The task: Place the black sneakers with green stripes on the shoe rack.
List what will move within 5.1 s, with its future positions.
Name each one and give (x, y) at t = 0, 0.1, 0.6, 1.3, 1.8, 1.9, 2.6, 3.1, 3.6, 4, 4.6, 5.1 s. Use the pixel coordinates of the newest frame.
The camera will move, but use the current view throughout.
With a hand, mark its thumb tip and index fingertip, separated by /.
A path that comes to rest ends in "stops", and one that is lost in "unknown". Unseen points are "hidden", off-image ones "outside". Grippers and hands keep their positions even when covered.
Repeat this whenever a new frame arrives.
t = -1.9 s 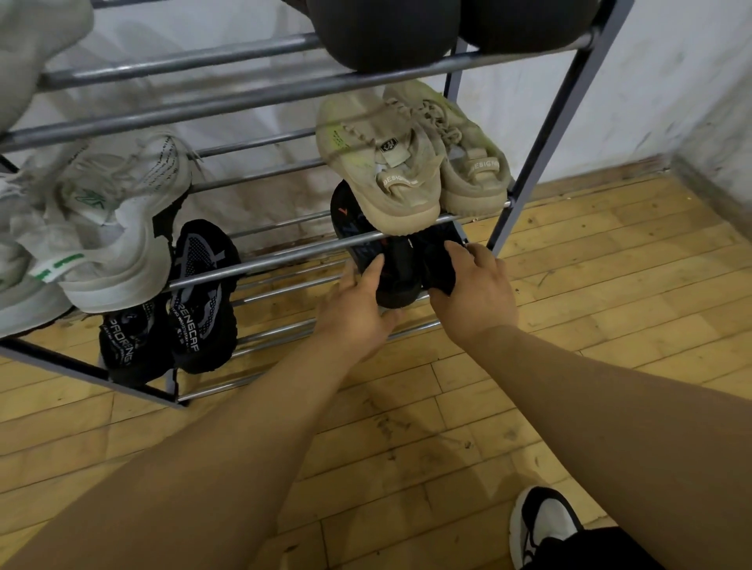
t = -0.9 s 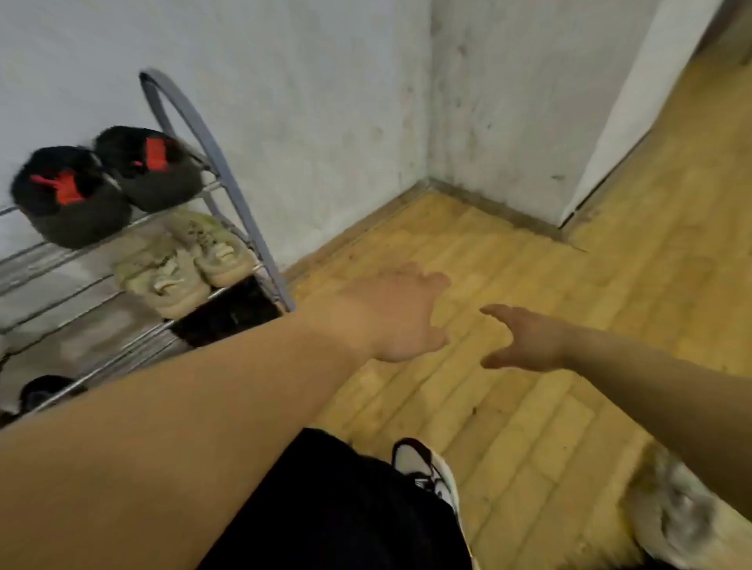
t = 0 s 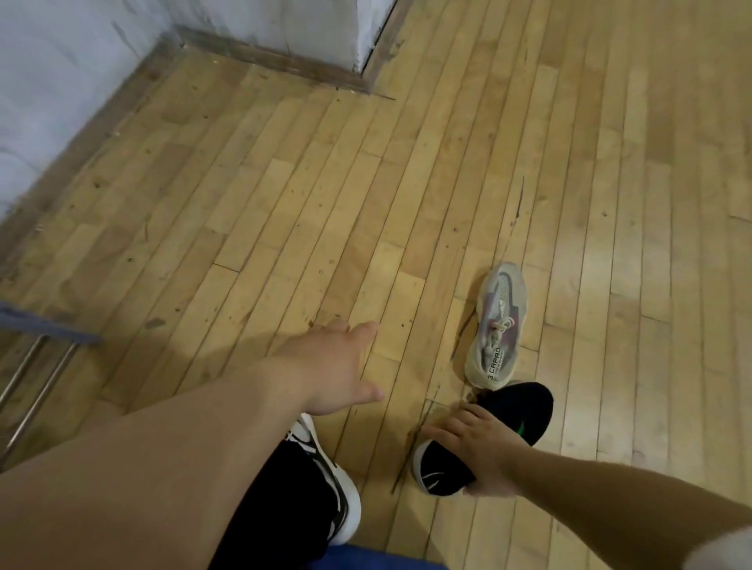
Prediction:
black sneaker with green stripes: (484, 437) (481, 432) (311, 250) hidden outside outside outside hidden hidden hidden hidden hidden
left hand: (386, 389)/(375, 317) (387, 387)/(374, 310) (281, 268)/(280, 137) unknown
right hand: (461, 490)/(423, 423) (446, 474)/(424, 396) (305, 350)/(350, 155) unknown

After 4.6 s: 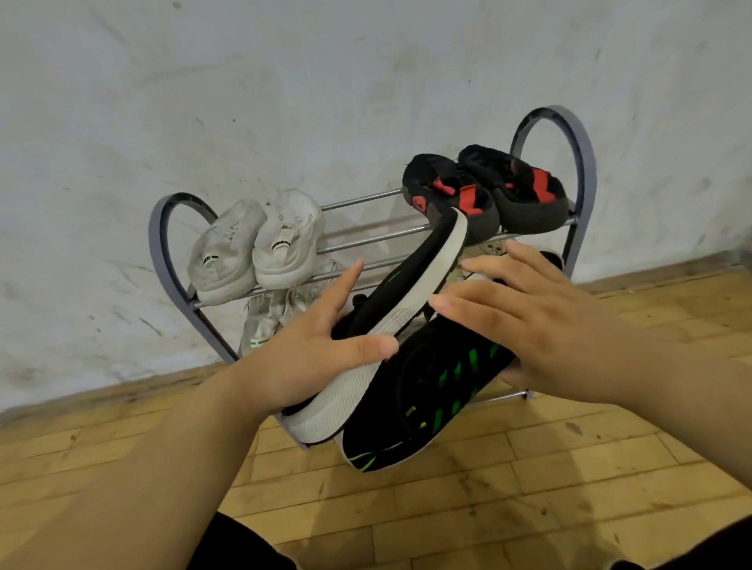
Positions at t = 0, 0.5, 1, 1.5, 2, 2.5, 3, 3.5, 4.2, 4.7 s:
black sneaker with green stripes: (437, 376) (416, 392) (395, 411) (398, 324) (465, 278) (525, 380) (446, 470) (397, 393) (394, 385) (363, 425)
black sneaker with green stripes: (378, 323) (354, 353) (297, 458) (346, 331) (407, 302) (292, 421) (305, 484) (339, 420) (342, 428) (324, 427)
left hand: (395, 346)/(366, 254) (383, 389)/(361, 268) (397, 386)/(348, 267) (399, 335)/(317, 245) (430, 362)/(411, 249) (288, 460)/(327, 375) (306, 512)/(336, 471) (353, 425)/(353, 411) (348, 439)/(346, 408) (330, 439)/(328, 415)
right hand: (470, 360)/(434, 289) (442, 345)/(411, 301) (434, 376)/(392, 277) (420, 339)/(440, 236) (452, 371)/(450, 240) (573, 483)/(489, 334) (430, 516)/(416, 442) (390, 433)/(388, 388) (386, 429)/(383, 387) (349, 438)/(350, 402)

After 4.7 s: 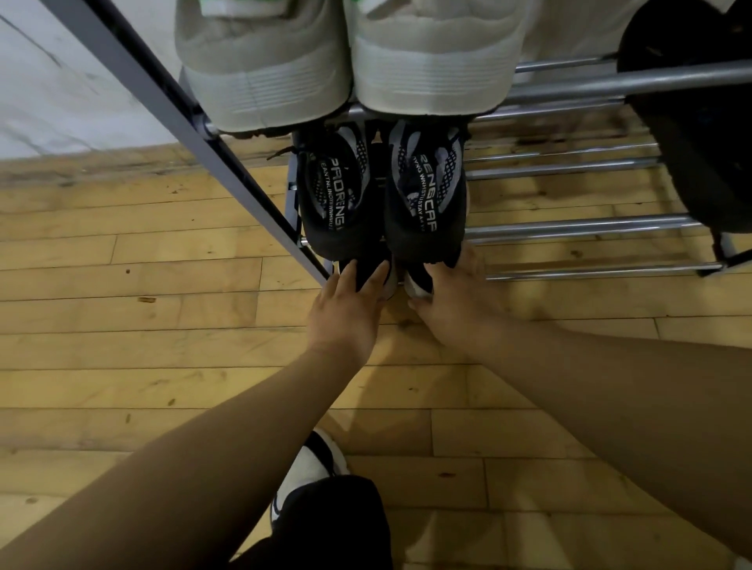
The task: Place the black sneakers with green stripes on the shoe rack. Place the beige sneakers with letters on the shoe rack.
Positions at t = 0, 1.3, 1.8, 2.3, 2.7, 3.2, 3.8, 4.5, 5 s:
black sneaker with green stripes: (423, 273) hidden hidden hidden (424, 231) stops
left hand: (379, 293)/(376, 255) outside outside outside unknown
right hand: (410, 295)/(417, 240) outside outside outside unknown

